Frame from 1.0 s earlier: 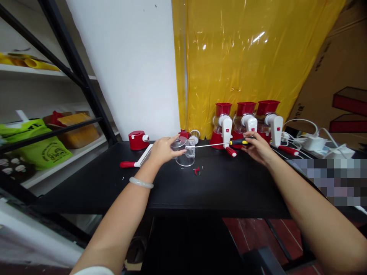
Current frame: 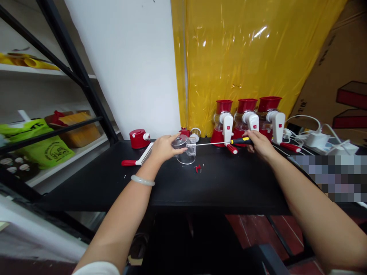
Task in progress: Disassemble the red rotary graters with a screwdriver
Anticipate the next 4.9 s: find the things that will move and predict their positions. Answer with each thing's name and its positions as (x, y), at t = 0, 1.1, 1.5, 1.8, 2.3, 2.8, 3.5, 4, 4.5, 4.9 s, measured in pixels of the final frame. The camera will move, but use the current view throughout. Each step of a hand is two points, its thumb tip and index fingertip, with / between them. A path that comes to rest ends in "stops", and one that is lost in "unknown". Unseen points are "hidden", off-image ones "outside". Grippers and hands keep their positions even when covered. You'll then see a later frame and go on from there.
right hand: (245, 133)/(244, 136) (251, 129)/(246, 135) (254, 131)/(250, 133) (246, 134)/(248, 134) (247, 132)/(248, 135) stops

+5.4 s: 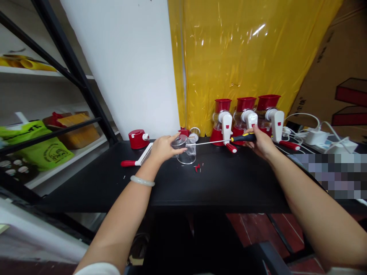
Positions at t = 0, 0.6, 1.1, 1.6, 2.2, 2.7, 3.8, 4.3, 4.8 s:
right hand: (250, 127)/(247, 134) (245, 130)/(246, 134) stops

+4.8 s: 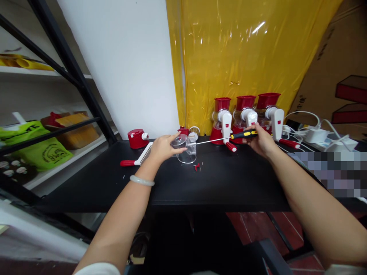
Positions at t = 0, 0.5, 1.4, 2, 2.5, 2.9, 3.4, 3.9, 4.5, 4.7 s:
black and yellow screwdriver: (235, 136) (237, 136) (223, 147) (214, 154) (205, 164) stops
clear plastic grater housing: (184, 147) (185, 147) (182, 146) (180, 147) (181, 145) (185, 143) (184, 140) (184, 141) (181, 140) (172, 136)
small clear plastic stand: (193, 148) (193, 149) (191, 147) (190, 148) (192, 146) (195, 149) (196, 150) (195, 153) (195, 153) (194, 156)
left hand: (185, 149)/(179, 133) (185, 149)/(180, 133) (183, 148)/(177, 131) (182, 148)/(176, 131) (183, 153)/(181, 132) (186, 154)/(190, 134) (185, 152)/(198, 136) (184, 153)/(197, 142) (182, 151)/(189, 136) (177, 141)/(173, 126)

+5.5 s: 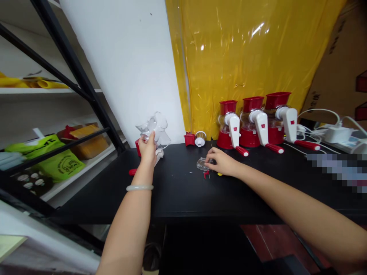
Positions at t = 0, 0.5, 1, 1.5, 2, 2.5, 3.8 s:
clear plastic grater housing: (155, 133) (168, 132) (166, 137) (160, 139) (158, 139) (157, 138) (154, 136)
left hand: (154, 131)/(149, 134) (175, 143)/(160, 137) (161, 158)/(154, 155) (158, 161)/(154, 159) stops
right hand: (206, 164)/(206, 164) (168, 139)/(172, 120) (160, 138)/(162, 125) (153, 138)/(157, 132) (156, 133)/(153, 132) (154, 134)/(154, 133) (207, 166)/(202, 160)

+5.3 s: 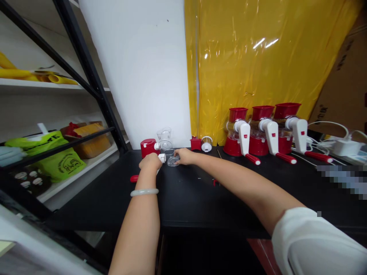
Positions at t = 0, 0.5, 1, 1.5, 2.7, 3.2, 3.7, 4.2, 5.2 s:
red rotary grater with white crank: (237, 137) (237, 137) (237, 137) (237, 137) (240, 137) (247, 139) (251, 140) (254, 143) (251, 145)
red plastic food pusher: (238, 114) (238, 114) (238, 114) (238, 114) (238, 114) (244, 114) (249, 114) (256, 118) (250, 120)
left hand: (160, 166)/(157, 161) (158, 168)/(156, 161) (158, 167)/(156, 162) (183, 151)/(177, 138) (204, 163)/(200, 154) (204, 163)/(200, 154) (205, 164)/(201, 155) (212, 156)/(212, 154) (212, 161)/(214, 155)
right hand: (176, 165)/(174, 158) (171, 164)/(172, 159) (172, 162)/(173, 155) (251, 131)/(254, 125) (236, 150)/(240, 145) (233, 150)/(239, 145) (230, 154)/(237, 149) (228, 157)/(236, 151) (275, 124)/(273, 127)

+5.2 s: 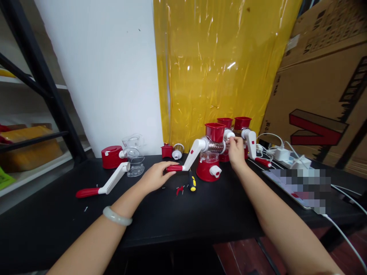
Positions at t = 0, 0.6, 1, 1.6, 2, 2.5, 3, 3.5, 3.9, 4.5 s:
red plastic food pusher: (215, 131) (217, 134) (217, 134) (212, 134) (208, 115) (163, 140) (161, 156) (162, 159) (164, 157) (167, 159)
left hand: (175, 171)/(179, 165) (173, 170)/(174, 165) (174, 168)/(171, 171) (172, 170)/(170, 172) (169, 162)/(167, 149) (169, 145)/(160, 134) (167, 159)/(162, 156) (168, 161)/(164, 159) (171, 162)/(167, 158) (162, 147)/(156, 142)
right hand: (230, 137)/(230, 139) (227, 139)/(230, 136) (227, 140)/(230, 136) (210, 128)/(218, 132) (209, 113)/(218, 121) (159, 143)/(163, 133) (223, 122)/(223, 118) (239, 136)/(233, 139) (234, 139)/(223, 146) (217, 152)/(215, 147)

